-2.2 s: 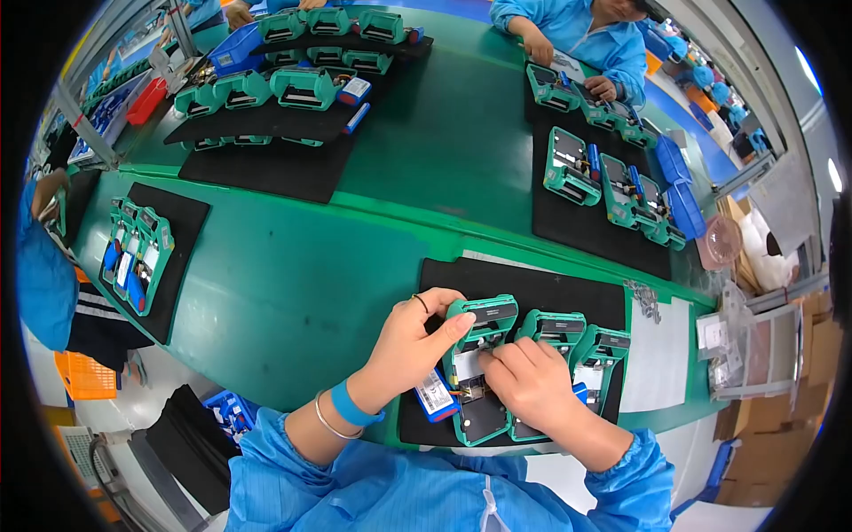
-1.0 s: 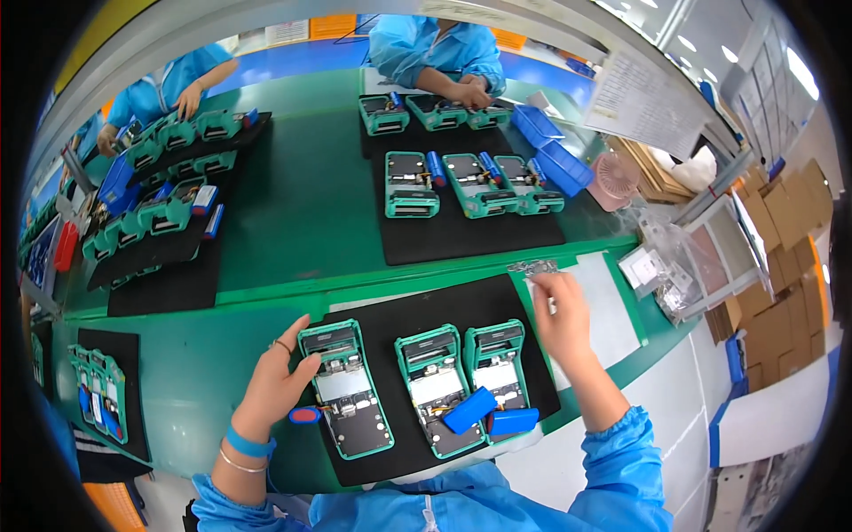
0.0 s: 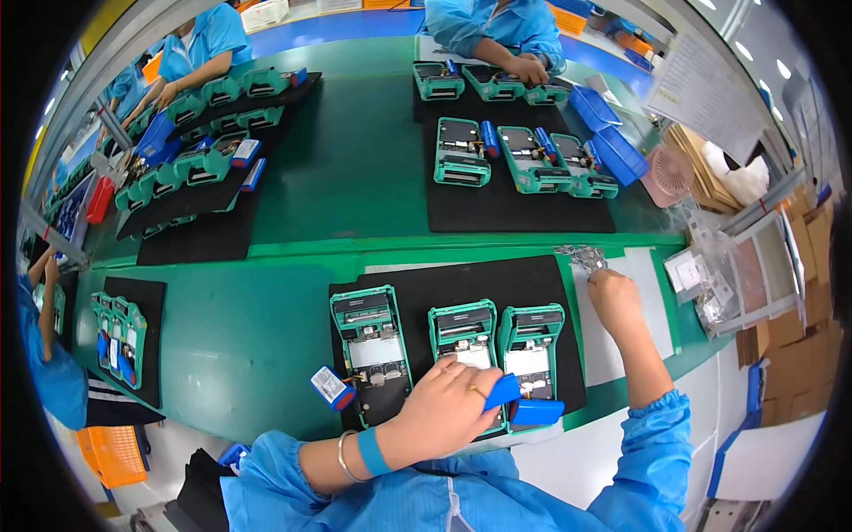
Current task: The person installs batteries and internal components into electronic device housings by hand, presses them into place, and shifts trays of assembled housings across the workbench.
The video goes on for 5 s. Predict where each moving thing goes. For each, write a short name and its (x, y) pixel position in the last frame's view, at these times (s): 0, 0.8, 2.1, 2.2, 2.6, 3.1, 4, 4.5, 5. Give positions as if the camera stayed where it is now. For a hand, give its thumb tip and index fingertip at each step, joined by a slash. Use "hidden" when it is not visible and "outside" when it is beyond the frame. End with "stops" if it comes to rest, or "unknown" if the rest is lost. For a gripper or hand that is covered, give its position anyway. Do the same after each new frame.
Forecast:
green device housing: (531, 364) (531, 364) (531, 364) (531, 364) (534, 365) (547, 322) stops
blue battery pack: (499, 391) (427, 361) (411, 361) stops
left hand: (491, 414)/(497, 373) (477, 444)/(473, 391) (457, 437)/(455, 380) (480, 424)/(487, 367) (555, 324)/(538, 306) (569, 393)/(578, 359) (533, 407)/(558, 383) (540, 405)/(556, 383) (528, 418)/(546, 389)
right hand: (598, 284)/(598, 286) (500, 373)/(497, 363) (611, 300)/(610, 294) (604, 293)/(603, 289) (586, 285)/(590, 280) (593, 296)/(595, 297) (564, 345)/(559, 333) (564, 334)/(562, 325) (550, 337)/(562, 335)

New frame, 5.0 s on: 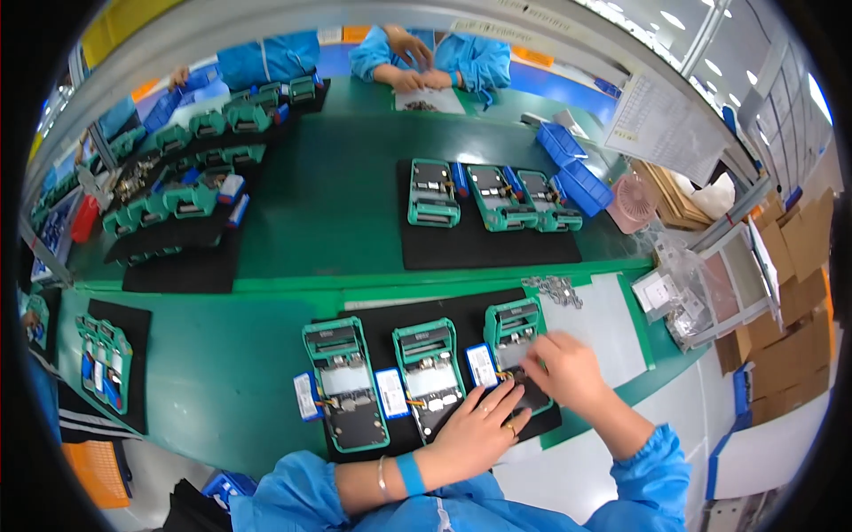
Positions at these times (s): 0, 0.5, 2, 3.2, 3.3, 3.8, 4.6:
black foam tray with three green housings: (433, 375) (432, 375) (329, 367) (342, 345) (344, 342) (384, 281) (443, 219)
black foam tray with three green housings: (487, 217) (487, 217) (487, 217) (428, 166) (424, 163) (408, 136) (408, 136)
green device housing: (346, 384) (352, 383) (267, 429) (352, 431) (354, 427) (452, 308) (518, 198)
green device housing: (431, 380) (434, 383) (314, 370) (335, 345) (336, 341) (380, 263) (457, 194)
green device housing: (519, 352) (521, 357) (364, 292) (310, 261) (311, 257) (312, 230) (381, 205)
blue battery pack: (307, 395) (312, 394) (259, 456) hidden hidden (496, 323) (539, 199)
blue battery pack: (391, 392) (393, 391) (293, 403) (350, 388) (352, 385) (423, 281) (487, 192)
blue battery pack: (482, 366) (479, 365) (339, 327) (315, 301) (317, 297) (341, 252) (415, 205)
left hand: (511, 439)/(526, 411) (370, 304)/(363, 304) (237, 342)/(240, 339) (262, 388)/(274, 386) (264, 388)/(274, 385) (361, 349)/(365, 336) (484, 287)/(496, 291)
right hand: (527, 362)/(538, 360) (482, 472)/(462, 461) (408, 446)/(397, 417) (485, 217)/(503, 195) (480, 212)/(498, 190) (527, 254)/(530, 230) (577, 312)/(573, 308)

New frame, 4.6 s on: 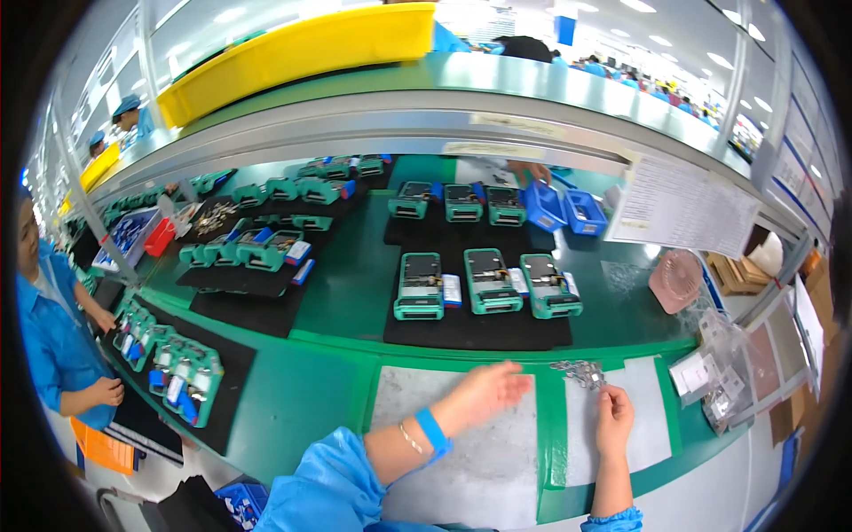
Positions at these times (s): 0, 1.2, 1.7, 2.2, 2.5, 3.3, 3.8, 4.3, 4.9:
black foam tray with three green housings: (200, 379) (295, 412) (368, 425) (446, 434) stops
green device housing: hidden (242, 393) (309, 419) (380, 439) (385, 437) (385, 437) (392, 440) stops
green device housing: hidden (278, 408) (362, 428) (444, 441) stops
green device housing: hidden (316, 417) (412, 429) (497, 434) stops
blue battery pack: hidden (240, 419) (310, 451) (388, 476) (397, 474) (342, 445) stops
blue battery pack: hidden (281, 430) (372, 453) (456, 465) stops
blue battery pack: hidden (306, 452) (410, 470) (503, 471) stops
left hand: (509, 366)/(523, 371) (226, 391)/(218, 388) (294, 415)/(275, 401) (347, 445)/(333, 423) (379, 471)/(373, 442) (325, 417)/(327, 395) (374, 402)/(381, 391) (383, 407)/(382, 398) (370, 408)/(373, 399)
right hand: (604, 395)/(602, 392) (615, 393)/(614, 388) (611, 392)/(609, 388) (597, 394)/(597, 389) (599, 396)/(599, 391) (587, 401)/(591, 402) (545, 410)/(543, 406) (425, 449)/(411, 437) (489, 368)/(497, 370)

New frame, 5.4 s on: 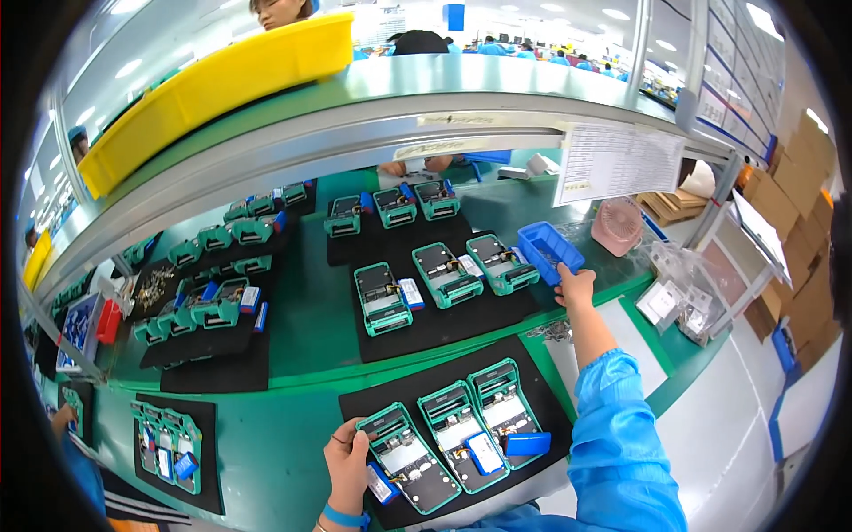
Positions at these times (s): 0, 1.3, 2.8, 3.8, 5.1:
green device housing: (409, 458) (413, 457) (376, 454) stops
green device housing: (463, 435) (463, 435) (463, 435) (463, 435) (446, 431)
blue battery pack: (483, 454) hidden (447, 463) (424, 453) (413, 468)
small blue plastic bin: (550, 251) (538, 235) stops
left hand: (364, 431)/(365, 420) (393, 431)/(380, 407) (470, 483)/(446, 467) (480, 489)/(472, 451) (484, 486)/(472, 453)
right hand: (560, 264)/(576, 272) (437, 448)/(434, 445) (559, 346)/(564, 350) (560, 362)/(562, 362) (489, 397)/(493, 396)

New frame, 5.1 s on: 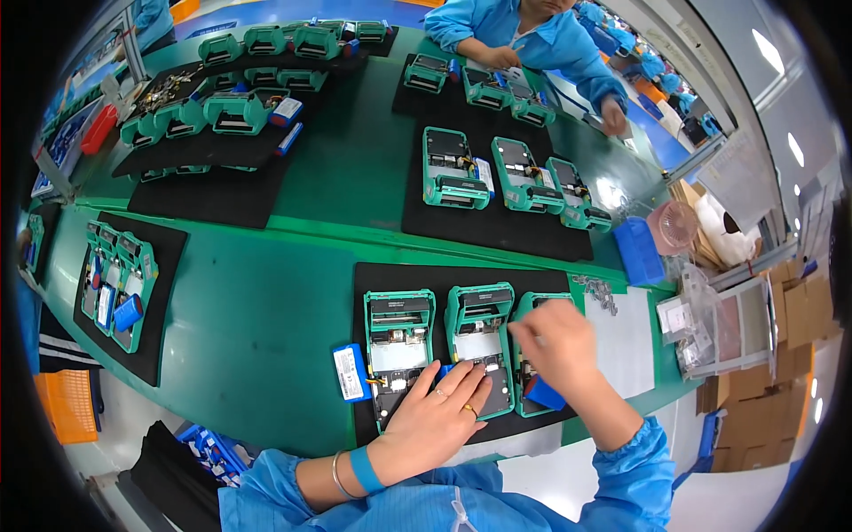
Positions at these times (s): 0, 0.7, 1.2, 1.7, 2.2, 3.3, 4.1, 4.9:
green device housing: (399, 356) (399, 356) (399, 356) (399, 356) (399, 356) (399, 356) (399, 356) (376, 363)
green device housing: (479, 350) (462, 348) (462, 348) (462, 348) (462, 348) (462, 348) (462, 348) (450, 349)
green device housing: (541, 354) (541, 354) (541, 354) (541, 354) (541, 354) (539, 347) (530, 345) (515, 341)
blue battery pack: (446, 372) (446, 372) (446, 372) (446, 372) (446, 372) (446, 372) (446, 372) (424, 391)
blue battery pack: (546, 394) (546, 394) (544, 404) (523, 375) (496, 363) (500, 354) (500, 354) (486, 358)
left hand: (482, 426)/(487, 384) (456, 428)/(468, 388) (526, 438)/(548, 399) (501, 370)/(515, 346) (522, 414)/(540, 388) (523, 418)/(527, 393) (518, 422)/(528, 396) (422, 269)/(395, 262)
right hand: (528, 327)/(537, 328) (569, 348)/(566, 341) (603, 317)/(606, 307) (596, 319)/(599, 313) (601, 325)/(600, 321) (550, 355)/(547, 342) (543, 377)/(549, 377) (471, 468)/(450, 444)

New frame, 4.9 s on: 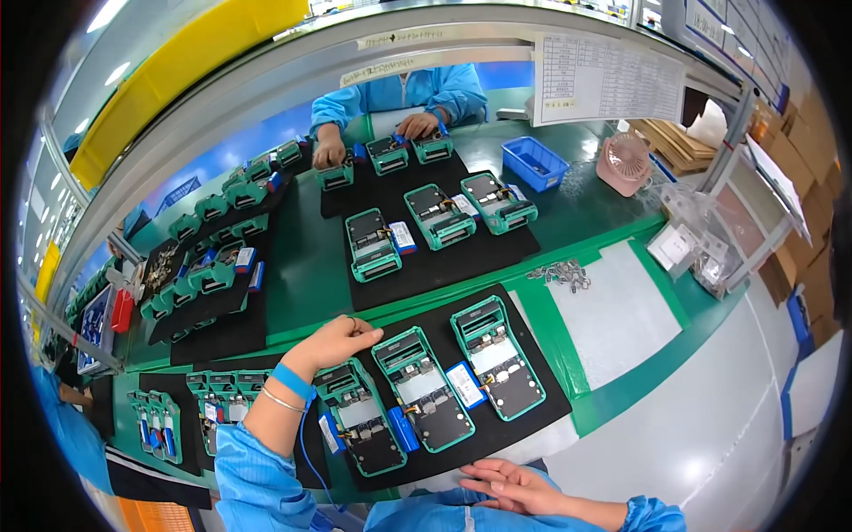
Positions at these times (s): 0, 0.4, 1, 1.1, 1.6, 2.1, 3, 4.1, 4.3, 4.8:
black foam tray with three green housings: (437, 388) (454, 390) (435, 288) (441, 270) (446, 220) (418, 231) stops
black foam tray with three green housings: (250, 419) (250, 419) (250, 419) (250, 419) (250, 419) (250, 419) (278, 417) (342, 404) (390, 396) (426, 389)
green device housing: (358, 416) (370, 430) (466, 340) (482, 314) (512, 192) (501, 190) (475, 187) stops
green device housing: (423, 388) (445, 397) (435, 261) (430, 249) (452, 203) (415, 205) stops
green device housing: (498, 358) (528, 358) (409, 206) (388, 202) (369, 223) (344, 230) stops
blue battery pack: (332, 434) (338, 447) (481, 395) (502, 351) hidden hidden hidden hidden hidden hidden
blue battery pack: (403, 428) (424, 442) (478, 289) (474, 262) (468, 172) (455, 176) (428, 184) stops
blue battery pack: (465, 384) (493, 390) (432, 232) (415, 222) (412, 207) (403, 210) (380, 217) stops
left hand: (380, 334)/(369, 336) (393, 343)/(377, 334) (365, 319)/(358, 313) (375, 321)/(365, 314) (493, 291)/(487, 276) (475, 404)/(479, 367) (202, 416)/(199, 425) (265, 423)/(246, 421) (307, 422)/(287, 420) (330, 403)/(319, 404)
right hand: (490, 484)/(472, 467) (507, 481)/(498, 481) (509, 236)/(507, 236) (487, 210)/(484, 207) (415, 154)/(411, 154) (400, 201)/(382, 193) (449, 451)/(444, 443) (456, 431)/(448, 418) (501, 380)/(500, 372) (545, 353)/(542, 354)

